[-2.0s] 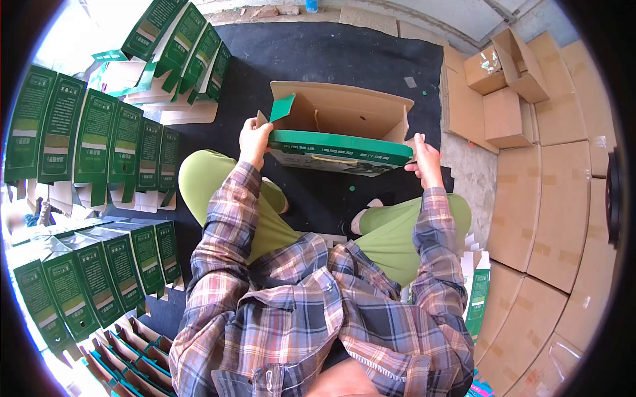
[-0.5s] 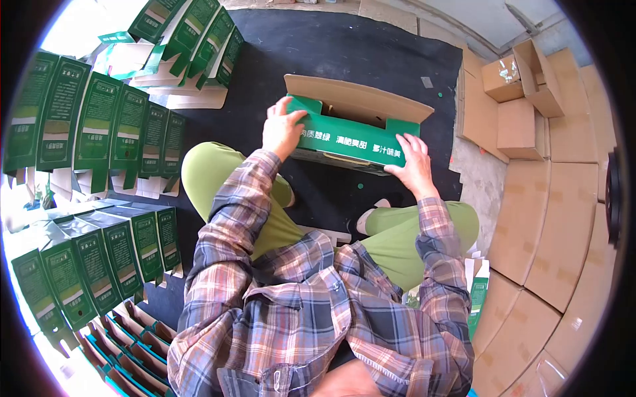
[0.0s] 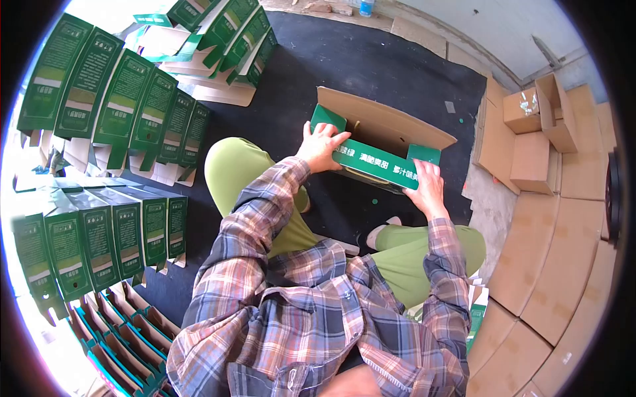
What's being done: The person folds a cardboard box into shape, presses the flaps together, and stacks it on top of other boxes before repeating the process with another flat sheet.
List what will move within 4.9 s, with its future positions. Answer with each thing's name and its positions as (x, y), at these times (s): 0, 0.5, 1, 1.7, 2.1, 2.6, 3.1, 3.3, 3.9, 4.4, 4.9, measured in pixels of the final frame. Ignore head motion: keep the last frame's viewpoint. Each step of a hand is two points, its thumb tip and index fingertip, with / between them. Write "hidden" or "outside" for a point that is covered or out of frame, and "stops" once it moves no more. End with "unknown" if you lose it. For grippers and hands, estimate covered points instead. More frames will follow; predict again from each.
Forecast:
green and white cardboard box: (378, 147) (370, 144) (354, 111) (180, 129) (223, 154) (207, 136) (201, 130) (198, 128) (208, 131) stops
green and white cardboard box: (475, 313) (475, 313) (475, 313) (475, 313) (475, 313) (475, 313) (475, 313) (475, 313) (475, 313) (462, 334) (460, 334)
left hand: (337, 165)/(349, 132) (346, 166)/(358, 135) (343, 135)/(334, 99) (210, 157)/(214, 147) (237, 179)/(244, 177) (221, 167)/(230, 162) (211, 165)/(221, 158) (204, 161)/(214, 158) (216, 178)/(214, 181) (246, 100)/(245, 90) (355, 134)/(360, 128)
right hand: (407, 186)/(417, 157) (408, 188)/(419, 153) (466, 175)/(470, 165) (458, 167)/(460, 157) (456, 169)/(459, 160) (455, 167)/(459, 160) (475, 173)/(477, 166) (489, 190)/(492, 184) (445, 270)/(446, 268) (411, 311)/(408, 310) (416, 313)/(408, 306)

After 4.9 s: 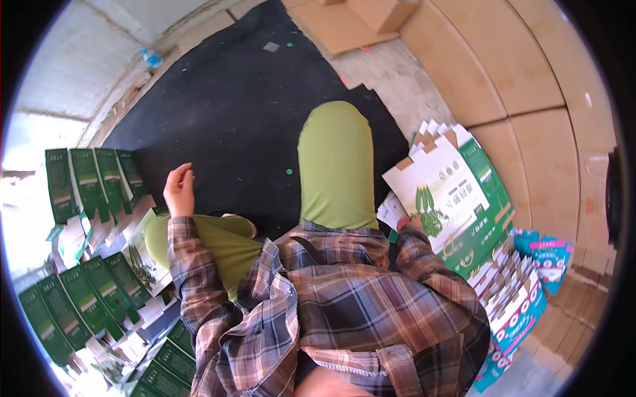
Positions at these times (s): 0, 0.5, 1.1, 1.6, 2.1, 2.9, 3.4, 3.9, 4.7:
green and white cardboard box: (452, 197) (454, 168) (212, 130) (187, 160) (178, 171) (166, 175) (181, 174) (157, 189) (175, 175)
left hand: (189, 169)/(188, 161) (187, 170)/(186, 163) (125, 201)/(121, 192) (137, 200)/(139, 196) (165, 200)/(156, 185) (136, 203)/(111, 200) (180, 187)/(169, 179) (151, 197)/(136, 190) (193, 185)/(180, 169)
right hand: (420, 208)/(407, 210) (453, 162)/(441, 155) (329, 73)/(306, 80) (312, 75)/(309, 81) (249, 99)/(284, 58) (283, 103)/(281, 94) (283, 102)/(282, 94) (250, 120)/(250, 111) (250, 149)/(237, 119)

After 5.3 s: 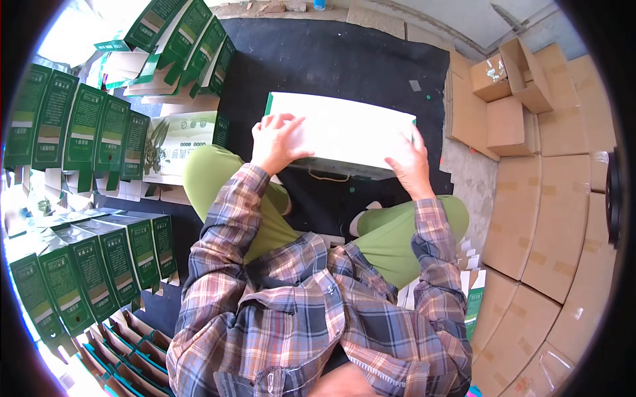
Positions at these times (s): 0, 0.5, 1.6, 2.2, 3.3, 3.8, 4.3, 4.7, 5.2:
green and white cardboard box: (341, 134) (339, 164) (344, 142) (345, 125) (339, 123) (330, 99) (141, 123) (173, 149) (172, 143)
left hand: (307, 146)/(298, 116) (264, 113)/(280, 126) (287, 129)/(281, 110) (293, 110)/(289, 100) (309, 148)/(316, 113) (307, 126)/(295, 94) (154, 167)/(155, 158) (171, 178)/(176, 172) (161, 166)/(166, 162)
right hand: (388, 152)/(399, 130) (413, 147)/(401, 155) (405, 148)/(407, 141) (413, 123)/(408, 124) (376, 158)/(382, 122) (424, 139)/(429, 122) (466, 156)/(468, 147) (449, 215)/(450, 211) (395, 232)/(397, 230)

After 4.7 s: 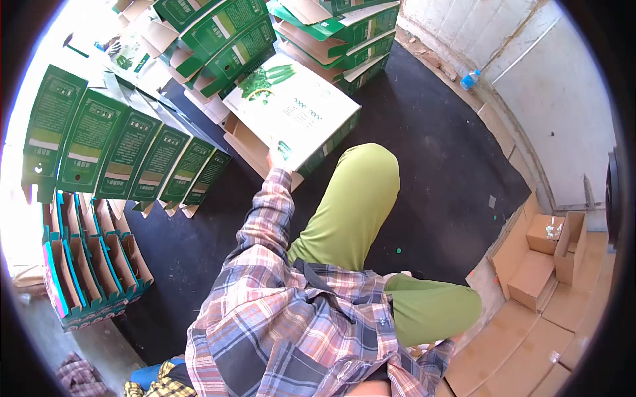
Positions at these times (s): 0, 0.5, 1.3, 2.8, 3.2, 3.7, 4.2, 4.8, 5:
green and white cardboard box: (293, 111) (292, 104) (324, 110) stops
green and white cardboard box: (430, 389) (430, 389) (394, 389) (501, 327) (509, 260) (482, 240) (486, 242) (495, 241) (502, 246)
left hand: (275, 133)/(282, 132) (270, 115)/(276, 115) (375, 118)/(374, 104) (433, 193)/(439, 188) (426, 140)/(425, 113) (421, 148)/(420, 140) (414, 173)/(419, 162) (400, 127)/(390, 116) (411, 133)/(425, 110)
right hand: (456, 317)/(457, 315) (408, 305)/(409, 305) (382, 352)/(379, 350) (473, 366)/(477, 357) (501, 310)/(498, 299) (507, 265)/(496, 264) (487, 244)/(512, 254) (499, 262)/(508, 251) (498, 264)/(507, 253)

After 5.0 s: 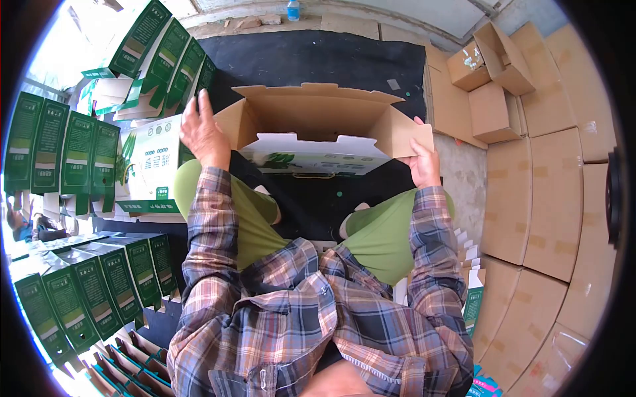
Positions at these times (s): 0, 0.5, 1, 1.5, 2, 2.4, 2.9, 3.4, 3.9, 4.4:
green and white cardboard box: (318, 134) (316, 138) (311, 137) (313, 137) (312, 137) (315, 139) (319, 149) (322, 138) (323, 148) (320, 146)
left hand: (216, 115)/(204, 91) (268, 141)/(272, 125) (247, 126)/(242, 108) (269, 142)/(263, 116) (288, 157)/(279, 135) (258, 130)/(248, 116) (232, 120)/(249, 119) (245, 127)/(256, 132) (267, 145)/(267, 128) (272, 143)/(267, 128)
right hand: (413, 136)/(416, 117) (412, 139)/(414, 121) (374, 139)/(372, 133) (375, 131)/(372, 123) (355, 159)/(358, 134) (382, 132)/(389, 118) (400, 137)/(390, 137) (393, 145)/(387, 145) (389, 141)/(387, 133) (378, 141)/(379, 136)

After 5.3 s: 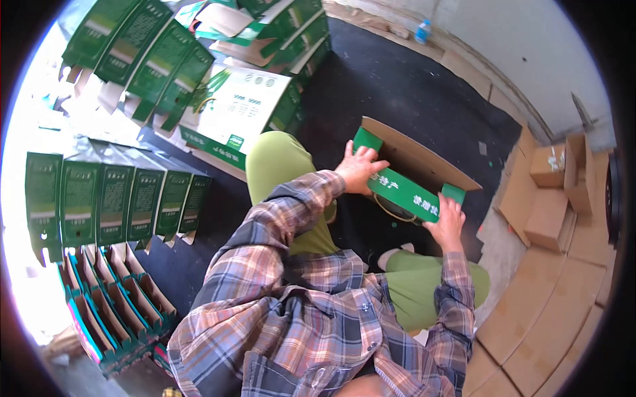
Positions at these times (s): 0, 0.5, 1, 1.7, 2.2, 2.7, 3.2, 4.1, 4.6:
green and white cardboard box: (409, 174) (405, 171) (412, 116) (224, 90) (219, 89) (229, 86) (243, 89) stops
green and white cardboard box: (468, 370) (468, 370) (468, 370) (468, 370) (468, 370) (468, 370) (438, 381) (444, 394) (535, 348)
left hand: (370, 190)/(387, 162) (374, 194)/(396, 164) (387, 151)/(374, 109) (201, 122)/(208, 118) (196, 114)/(203, 111) (202, 109)/(211, 107) (246, 97)/(230, 86) (382, 165)/(389, 160) (384, 162)/(390, 156)
right hand: (428, 223)/(441, 193) (426, 219)/(443, 185) (492, 216)/(504, 203) (492, 262)/(496, 256) (473, 277)/(472, 274) (444, 299)/(447, 296) (399, 336)/(401, 334) (424, 362)/(424, 355) (489, 341)/(489, 334)

